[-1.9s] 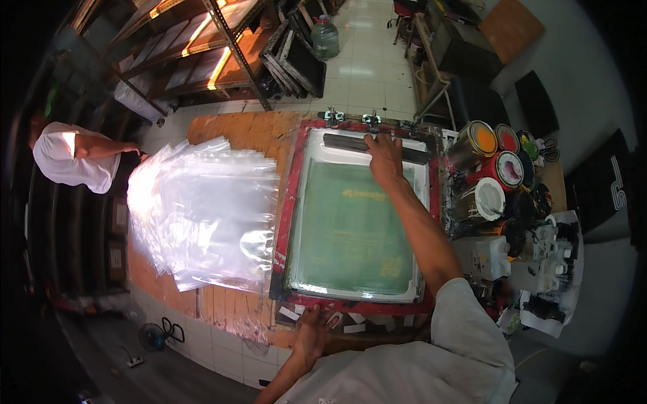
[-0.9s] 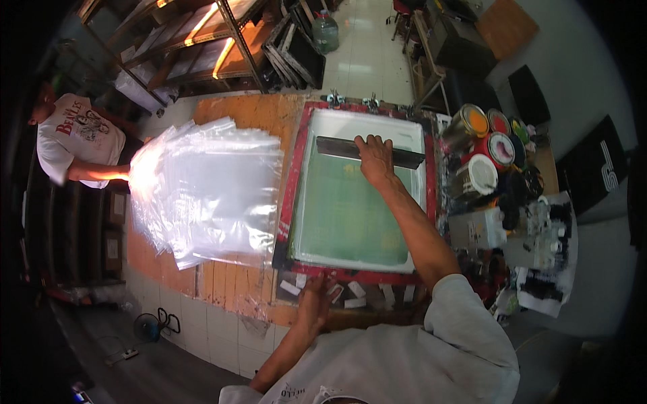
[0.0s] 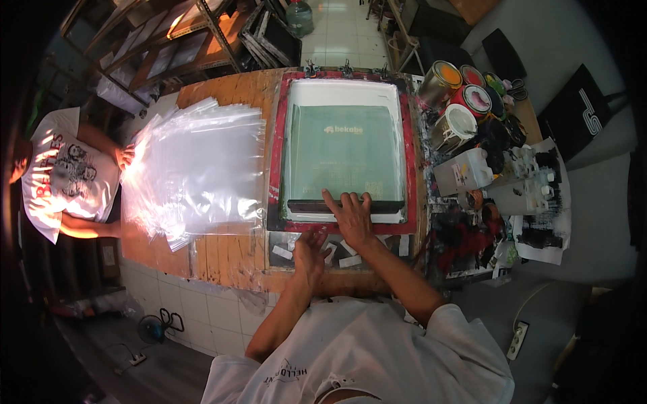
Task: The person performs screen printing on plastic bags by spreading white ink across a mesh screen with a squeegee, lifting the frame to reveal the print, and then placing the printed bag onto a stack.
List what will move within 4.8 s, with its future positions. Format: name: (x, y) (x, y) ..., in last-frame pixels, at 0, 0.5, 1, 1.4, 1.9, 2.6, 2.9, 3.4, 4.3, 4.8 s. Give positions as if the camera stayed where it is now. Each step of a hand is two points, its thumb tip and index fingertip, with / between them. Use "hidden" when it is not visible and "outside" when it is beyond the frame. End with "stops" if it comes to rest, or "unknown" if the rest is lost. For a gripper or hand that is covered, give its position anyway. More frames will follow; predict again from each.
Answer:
black squeegee: (346, 207) (345, 113) (350, 185) (357, 155) (342, 82) outside outside (331, 10) (301, 8) (295, 7)
red screen printing frame with green mesh: (344, 149) (343, 150) (344, 146) (346, 116) (332, 29) (321, 40) (332, 52) (330, 55) (376, 52) (372, 52)
clear plastic bag: hidden hidden hidden hidden (342, 158) (252, 153) (189, 187) hidden hidden hidden
clear plastic bag: hidden hidden hidden hidden hidden hidden hidden (322, 164) (336, 158) (336, 157)
left hand: (306, 230)/(313, 225) (306, 240)/(314, 237) (308, 240)/(309, 238) (284, 201)/(289, 184) (302, 110)/(296, 104) (188, 162)/(189, 162) (151, 193)/(132, 203) (344, 183)/(337, 161) (356, 207)/(348, 185) (359, 209)/(352, 188)
right hand: (341, 209)/(326, 189) (340, 116)/(329, 99) (344, 190)/(328, 165) (316, 172)/(335, 125) outside/(360, 12) outside outside (318, 9)/(356, 9) outside/(356, 24) outside/(357, 23)

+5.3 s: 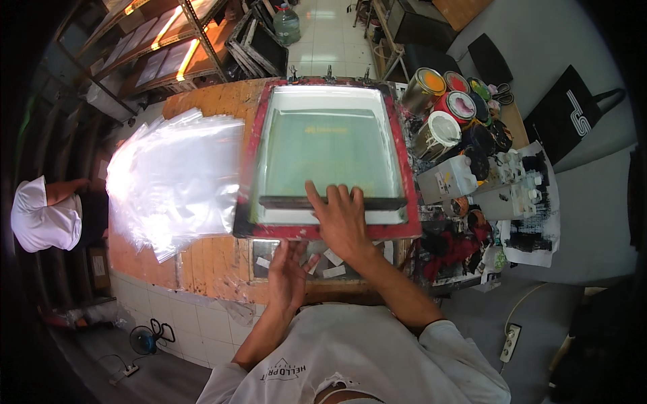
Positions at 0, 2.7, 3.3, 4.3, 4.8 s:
black squeegee: (333, 203) hidden (301, 4) (280, 16) (267, 24)
red screen printing frame with green mesh: (328, 154) (331, 60) (308, 61) (350, 60) (343, 67)
clear plastic bag: hidden (322, 162) (163, 189) hidden hidden
left hand: (282, 241)/(293, 236) (265, 110)/(266, 110) (135, 219)/(121, 222) (336, 209)/(328, 187) (341, 219)/(334, 197)
right hand: (317, 207)/(311, 180) outside (299, 1)/outside outside/(323, 24) (297, 14)/(330, 34)

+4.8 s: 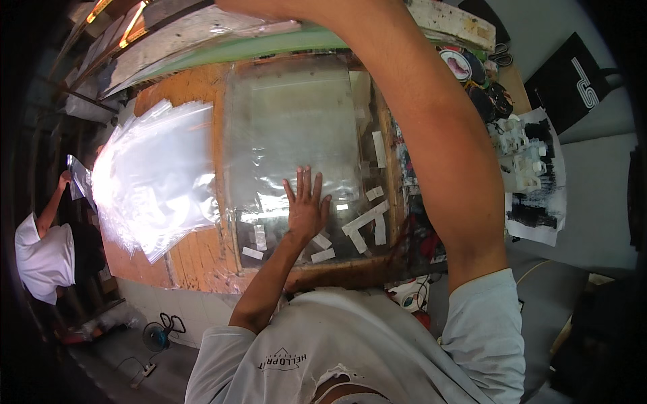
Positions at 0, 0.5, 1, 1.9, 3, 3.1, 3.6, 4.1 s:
black squeegee: (187, 8) (303, 165) (293, 77) (306, 192) (303, 192) (297, 184) hidden hidden
red screen printing frame with green mesh: (288, 34) (290, 129) (297, 136) (299, 136) (286, 135) (278, 136) (235, 64) hidden
left hand: (325, 198)/(315, 176) (264, 241)/(274, 231) (280, 239)/(285, 240) (276, 231)/(284, 225) (269, 239)/(270, 231) (259, 236)/(256, 224) (245, 94)/(239, 90) (237, 93)/(236, 93)
right hand: outside (298, 166)/(282, 141) (296, 83)/(272, 66) (305, 194)/(282, 176) (294, 203)/(274, 173) (277, 200)/(265, 160) (194, 2)/(248, 1) unknown

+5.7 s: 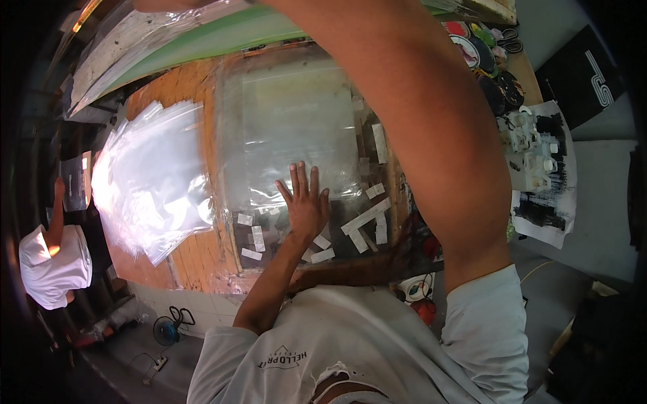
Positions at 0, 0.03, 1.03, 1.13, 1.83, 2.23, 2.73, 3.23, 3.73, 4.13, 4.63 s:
black squeegee: hidden hidden (306, 189) (308, 185) (298, 97) (301, 124) (281, 171) (173, 6) outside outside (169, 9)
red screen printing frame with green mesh: (258, 25) (256, 27) (296, 132) (300, 130) (302, 129) (298, 129) (259, 117) (186, 57) (189, 37) (217, 57) (193, 54)
clear plastic bag: (300, 133) (300, 134) hidden hidden hidden hidden hidden (305, 145) (270, 135) (150, 199) hidden
left hand: (324, 191)/(313, 168) (325, 193)/(313, 170) (270, 226)/(281, 220) (275, 223)/(283, 217) (276, 231)/(285, 226) (278, 233)/(281, 235) (235, 231)/(229, 212) (247, 90)/(237, 83) (177, 132)/(179, 129) (117, 237)/(109, 244) (316, 159)/(303, 136)
right hand: outside/(203, 0) outside (300, 194)/(284, 171) (303, 190)/(287, 170) (295, 100)/(276, 81) (300, 135)/(279, 105) (249, 192)/(240, 135) (158, 2)/outside outside outside (155, 5)/outside

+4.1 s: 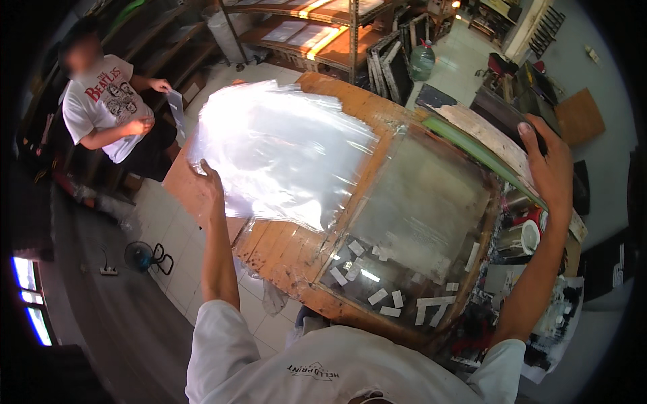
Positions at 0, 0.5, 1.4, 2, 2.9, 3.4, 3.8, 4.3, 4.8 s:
black squeegee: (508, 118) (509, 118) (508, 125) (458, 243) (436, 213) (414, 265) (430, 217) (439, 196) (457, 246)
red screen printing frame with green mesh: (487, 154) (499, 151) (522, 180) (464, 209) (433, 211) (433, 214) (430, 213) (429, 215) (468, 212)
left hand: (205, 159)/(191, 156) (423, 239)/(426, 217) unknown
right hand: (526, 123)/(530, 119) (520, 119)/(524, 128) (529, 127)/(523, 147) (447, 238)/(458, 212) (434, 218)/(428, 190) (408, 266)/(408, 242) (425, 218)/(424, 195) (430, 202)/(434, 173) (428, 248)/(455, 217)

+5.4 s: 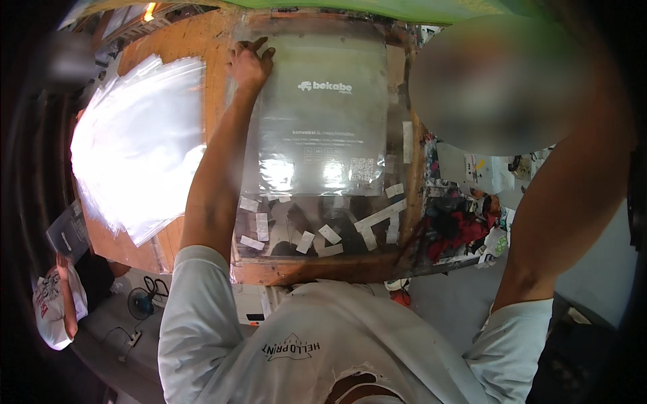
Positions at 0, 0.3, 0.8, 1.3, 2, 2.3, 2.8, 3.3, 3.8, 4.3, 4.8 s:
black squeegee: (325, 49) outside hidden hidden hidden hidden hidden (327, 178) (325, 154) (330, 51) (335, 197)
red screen printing frame with green mesh: (324, 56) (318, 23) outside outside outside outside outside (326, 109) (322, 107) (323, 111) (315, 122)
clear plastic bag: (321, 116) (323, 116) (169, 146) hidden hidden hidden hidden hidden hidden hidden hidden
clear plastic bag: hidden hidden hidden (230, 123) (323, 112) (322, 114) (311, 116) hidden hidden hidden hidden
left hand: (267, 49)/(262, 41) (279, 37)/(278, 34) (110, 173)/(108, 173) (273, 140)/(258, 118) (337, 171)/(326, 144) (339, 184)/(329, 158) (338, 185)/(326, 157) (275, 210)/(287, 208) (281, 212)/(287, 207) (282, 222)/(285, 223) (271, 237)/(268, 224)

